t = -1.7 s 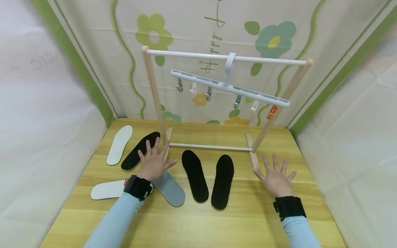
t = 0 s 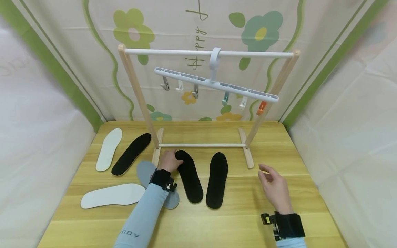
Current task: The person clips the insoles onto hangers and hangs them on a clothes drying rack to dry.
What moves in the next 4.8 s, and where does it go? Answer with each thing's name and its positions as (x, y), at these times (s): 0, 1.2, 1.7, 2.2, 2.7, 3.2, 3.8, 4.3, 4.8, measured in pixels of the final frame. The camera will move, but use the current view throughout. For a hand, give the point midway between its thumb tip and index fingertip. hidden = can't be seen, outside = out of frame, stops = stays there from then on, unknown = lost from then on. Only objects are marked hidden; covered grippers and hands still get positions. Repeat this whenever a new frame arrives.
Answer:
black insole: (190, 176) (189, 175) (188, 170) (189, 159) (196, 153) (205, 150) (215, 149) (227, 149) (240, 148)
left hand: (178, 156) (176, 156) (178, 149) (182, 143) (190, 137) (200, 135) (212, 134) (228, 135) (242, 132)
right hand: (261, 170) (266, 165) (274, 160) (282, 153) (288, 141) (292, 128) (289, 115) (282, 111) (273, 105)

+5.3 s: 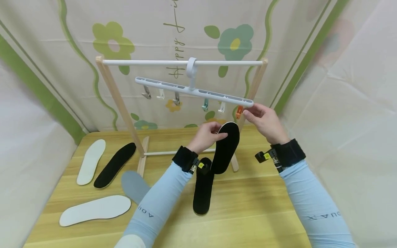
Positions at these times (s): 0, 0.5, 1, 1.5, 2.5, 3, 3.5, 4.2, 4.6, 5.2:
black insole: (226, 147) (228, 146) (231, 145) (232, 146) (234, 146) (235, 146) (236, 146) (238, 144) stops
left hand: (227, 133) (231, 131) (233, 131) (234, 132) (236, 132) (237, 131) (237, 130) stops

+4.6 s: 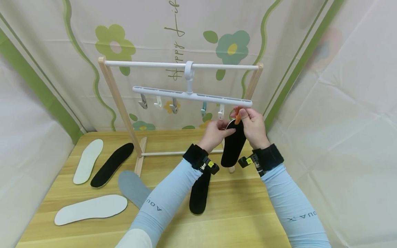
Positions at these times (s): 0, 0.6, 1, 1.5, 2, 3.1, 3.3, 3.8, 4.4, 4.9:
black insole: (234, 143) (235, 144) (234, 144) (234, 143) (231, 141) (228, 140) (227, 140) (227, 140) (228, 138) (227, 136)
left hand: (235, 129) (235, 129) (234, 130) (233, 130) (232, 129) (229, 129) (229, 129) (230, 129) (225, 127) (205, 138)
right hand: (238, 109) (236, 110) (234, 113) (233, 114) (232, 115) (233, 116) (234, 116) (238, 116) (248, 123) (256, 140)

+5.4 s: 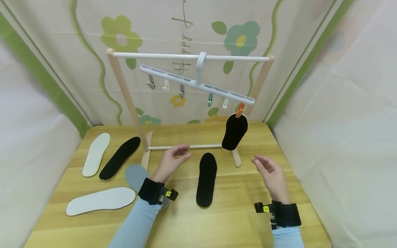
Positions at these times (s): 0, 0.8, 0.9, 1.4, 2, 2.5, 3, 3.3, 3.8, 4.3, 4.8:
black insole: (207, 180) (207, 180) (207, 180) (207, 180) (207, 180) (205, 179) (206, 179) (206, 179) (206, 179) (206, 177) (212, 172)
left hand: (190, 151) (172, 174) (170, 176) (166, 179) (162, 180) (160, 181) (162, 181) (162, 181) (165, 179) (169, 177) (175, 167)
right hand: (257, 160) (232, 173) (230, 174) (219, 178) (215, 172) (215, 166) (212, 163) (210, 165) (210, 162) (209, 160) (215, 159)

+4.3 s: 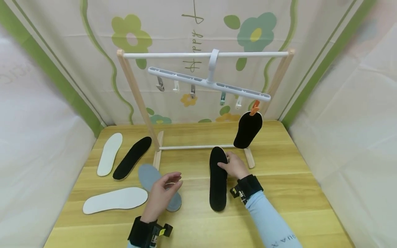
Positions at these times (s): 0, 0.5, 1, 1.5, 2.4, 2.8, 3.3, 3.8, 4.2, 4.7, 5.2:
black insole: (218, 178) (225, 174) (230, 171) (234, 171) (240, 170) (240, 165) (240, 155) (237, 150) (238, 146) stops
left hand: (181, 179) (186, 169) (206, 145) (229, 119) (244, 96) (248, 95) (247, 101) stops
right hand: (222, 161) (227, 161) (233, 159) (237, 158) (242, 158) (245, 154) (245, 149) (243, 143) (243, 138) (242, 137) (243, 135)

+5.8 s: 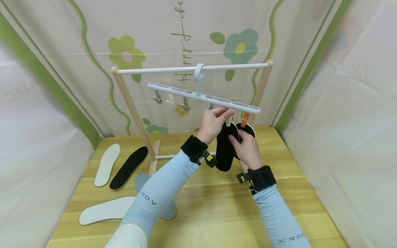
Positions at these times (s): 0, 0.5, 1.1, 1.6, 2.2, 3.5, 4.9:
black insole: (226, 147) (225, 145) (225, 144) (223, 142) (222, 139) (222, 135) (222, 132)
left hand: (234, 110) (234, 110) (233, 109) (230, 109) (229, 109) (223, 109) (219, 114)

